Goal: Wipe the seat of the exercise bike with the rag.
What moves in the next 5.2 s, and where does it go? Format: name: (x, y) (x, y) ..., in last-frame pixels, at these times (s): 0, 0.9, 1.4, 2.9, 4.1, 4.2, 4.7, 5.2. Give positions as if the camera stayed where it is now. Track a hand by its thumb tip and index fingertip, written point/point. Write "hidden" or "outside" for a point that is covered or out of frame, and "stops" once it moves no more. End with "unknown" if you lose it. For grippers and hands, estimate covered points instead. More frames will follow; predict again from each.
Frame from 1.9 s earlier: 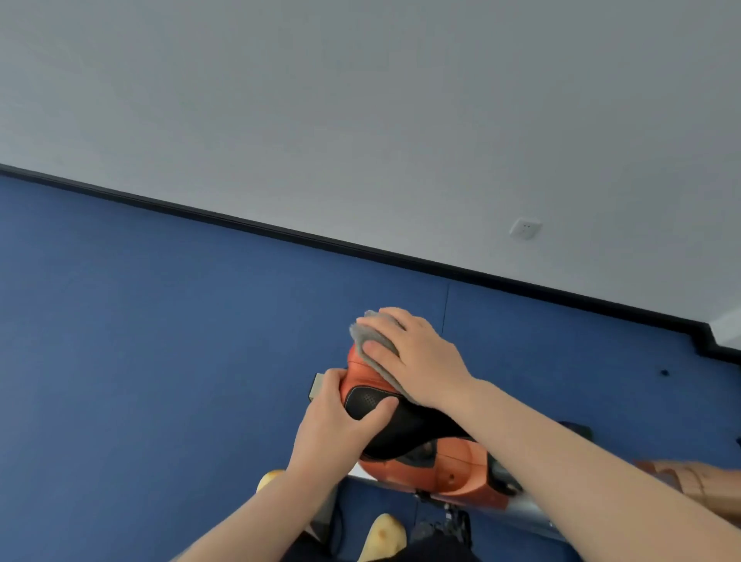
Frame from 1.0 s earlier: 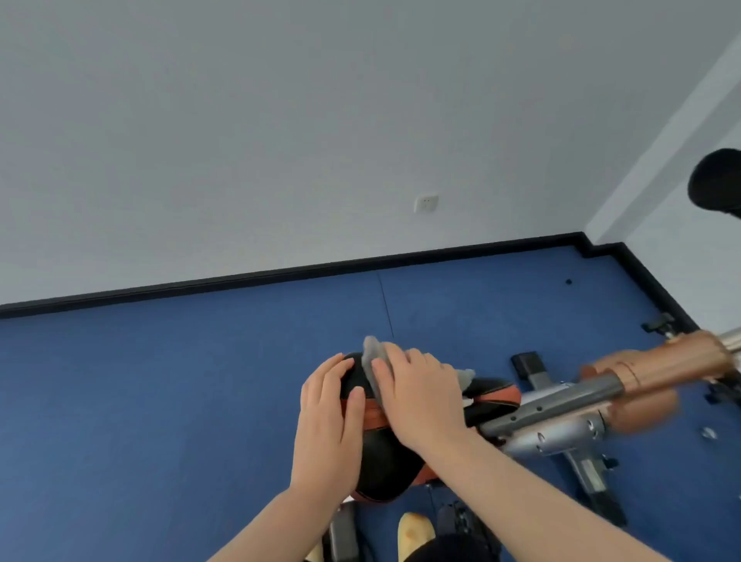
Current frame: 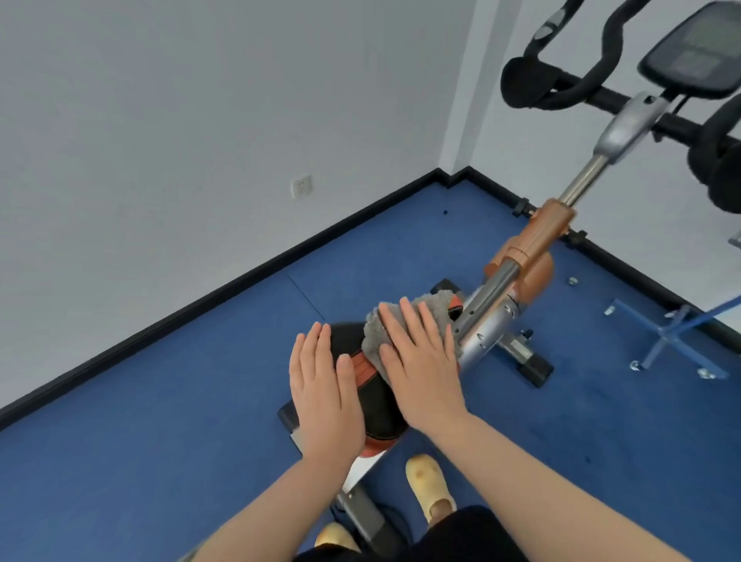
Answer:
gray rag: (399, 327) (408, 343) (424, 299) (394, 310) (294, 354) (309, 383) (308, 382) (293, 369)
left hand: (337, 357)/(324, 327) (347, 336)/(344, 316) (344, 335)/(354, 322) (325, 339)/(324, 324) (359, 393)/(332, 395) (361, 394)/(339, 402) (362, 390)/(340, 401) (359, 394)/(343, 409)
right hand: (390, 340)/(389, 298) (398, 345)/(442, 326) (426, 291)/(423, 286) (370, 323)/(368, 324) (290, 350)/(296, 358) (308, 389)/(296, 392) (283, 380)/(295, 388) (279, 355)/(289, 366)

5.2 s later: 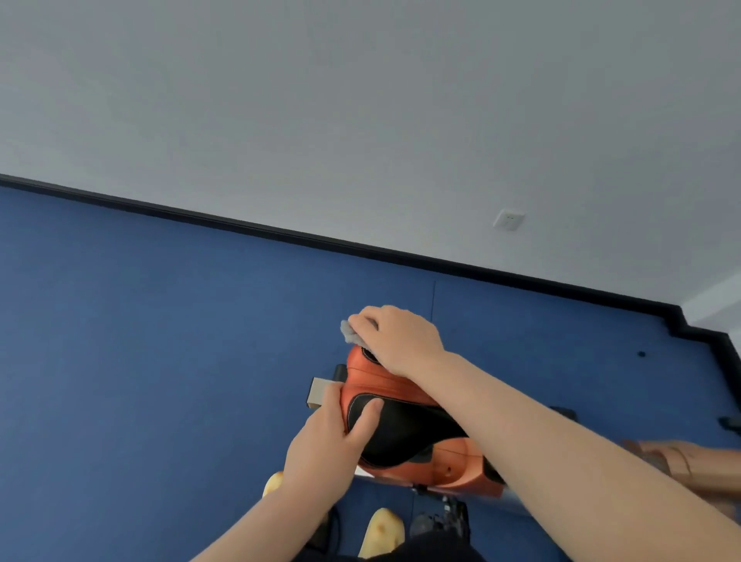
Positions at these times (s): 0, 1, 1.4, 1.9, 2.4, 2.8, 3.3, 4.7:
gray rag: (355, 334) (404, 352) (429, 352) (502, 385) (508, 403) (471, 412) (414, 399) (388, 408)
left hand: (375, 398)/(357, 397) (382, 350)/(383, 320) (398, 353)/(394, 321) (419, 378)/(427, 354) (397, 354)/(429, 354) (385, 356)/(424, 354) (380, 341)/(418, 350) (378, 340)/(416, 347)
right hand: (355, 314)/(355, 330) (409, 344)/(405, 326) (426, 340)/(423, 336) (507, 385)/(521, 379) (491, 393)/(552, 434) (444, 399)/(499, 441) (385, 385)/(443, 405) (352, 401)/(412, 412)

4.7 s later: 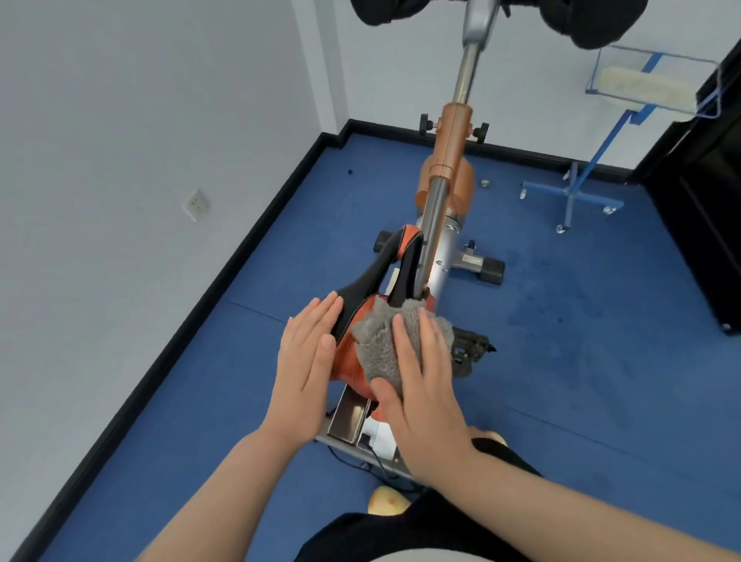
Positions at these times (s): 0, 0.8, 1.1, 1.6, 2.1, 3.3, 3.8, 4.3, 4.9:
gray rag: (391, 338) (385, 321) (396, 353) (395, 310) (387, 313) (386, 250) (363, 270) (325, 310) (311, 359)
left hand: (323, 334)/(336, 301) (332, 326)/(327, 297) (338, 335)/(326, 303) (332, 312)/(332, 287) (339, 306)/(347, 281) (323, 303)/(305, 294) (312, 307)/(311, 300) (361, 331)/(290, 338) (409, 330)/(329, 357)
right hand: (379, 375)/(398, 317) (357, 382)/(363, 317) (394, 404)/(388, 343) (391, 319)/(423, 285) (367, 335)/(411, 294) (383, 229)/(386, 254) (357, 257)/(364, 264) (307, 295)/(308, 309) (313, 375)/(302, 380)

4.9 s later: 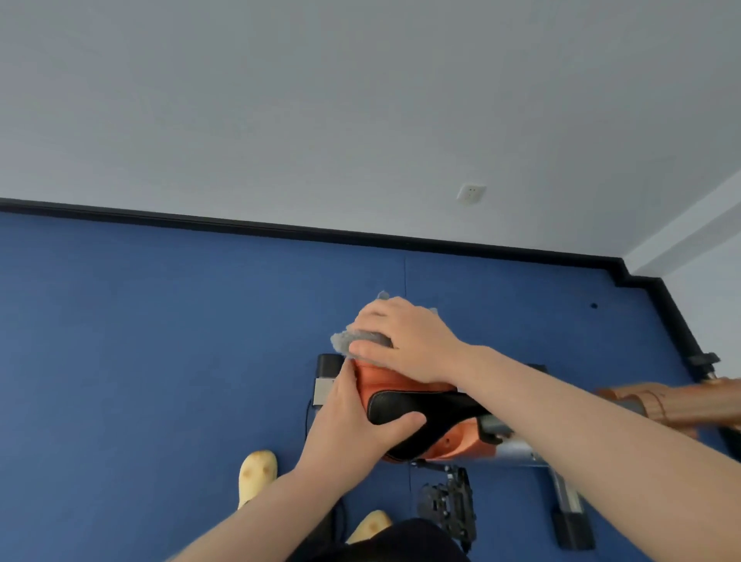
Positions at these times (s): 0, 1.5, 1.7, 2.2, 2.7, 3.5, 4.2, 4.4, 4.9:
gray rag: (365, 336) (423, 329) (406, 315) (477, 351) (515, 359) (521, 376) (414, 384) (441, 379) (412, 414)
left hand: (424, 418)/(373, 351) (371, 353)/(381, 329) (380, 332)/(397, 317) (423, 321)/(433, 323) (424, 326)/(435, 330) (420, 333)/(438, 339) (400, 344)/(431, 339) stops
right hand: (351, 342)/(347, 336) (429, 320)/(422, 319) (387, 314)/(385, 308) (463, 347)/(457, 352) (532, 364)/(519, 355) (503, 372)/(555, 382) (375, 383)/(426, 376) (435, 396)/(469, 389) (392, 406)/(438, 429)

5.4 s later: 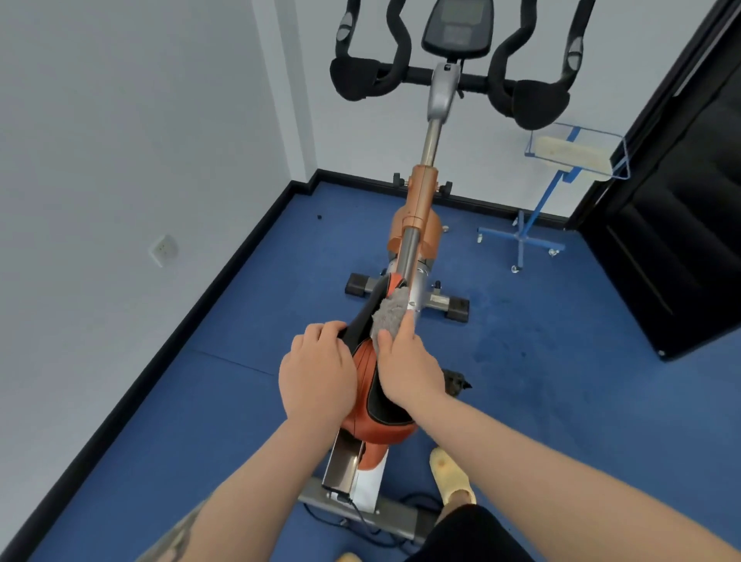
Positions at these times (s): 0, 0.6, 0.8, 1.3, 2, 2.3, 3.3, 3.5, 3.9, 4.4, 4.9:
gray rag: (391, 316) (377, 304) (365, 307) (323, 360) (317, 409) (324, 414) (308, 362) (307, 409) (316, 381) (353, 323) (381, 285)
left hand: (332, 336)/(341, 324) (320, 343)/(332, 335) (309, 350)/(320, 343) (337, 390)/(295, 377) (389, 376)/(323, 417) (387, 376)/(340, 413) (394, 376)/(307, 403) (396, 374)/(306, 404) (363, 383)/(314, 395) (317, 368)/(314, 354) (326, 348)/(339, 334)
right hand: (386, 323)/(411, 303) (376, 297)/(354, 302) (355, 311)/(353, 322) (331, 355)/(297, 360) (308, 417)/(306, 424) (328, 428)/(325, 435) (306, 346)/(300, 351) (302, 396)/(283, 412) (310, 365)/(284, 376) (346, 302)/(353, 316) (366, 294)/(357, 284)

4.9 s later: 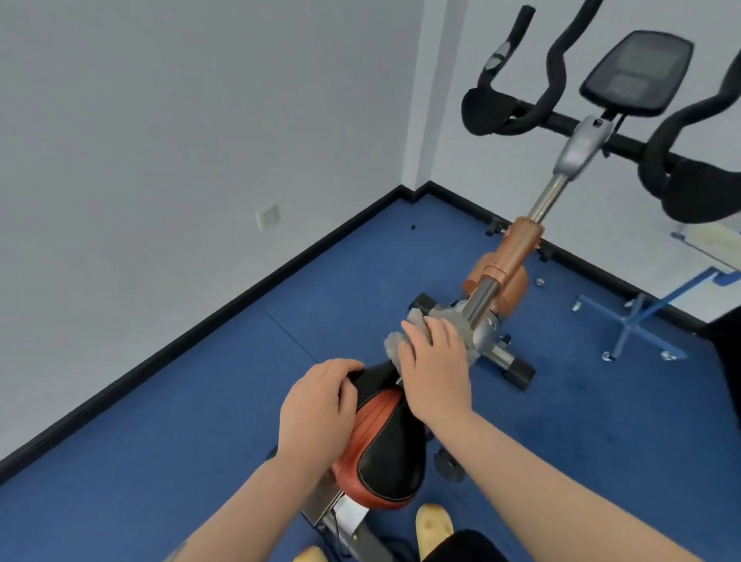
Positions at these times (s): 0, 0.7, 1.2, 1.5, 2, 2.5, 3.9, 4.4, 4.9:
gray rag: (426, 335) (422, 350) (376, 432) (387, 414) (385, 406) (418, 370) (348, 384) (306, 391) (306, 451)
left hand: (344, 377)/(363, 368) (340, 383)/(367, 370) (340, 378)/(367, 370) (338, 381)/(367, 372) (339, 379)/(369, 373) (340, 382)/(368, 369) (325, 418)/(289, 401) (399, 438)/(290, 425) (392, 443)/(332, 442)
right hand: (406, 339)/(403, 323) (409, 367)/(428, 343) (348, 461)/(417, 426) (377, 430)/(427, 400) (375, 414)/(424, 385) (415, 376)/(456, 367) (348, 368)/(339, 365) (299, 376)/(292, 384) (299, 472)/(308, 461)

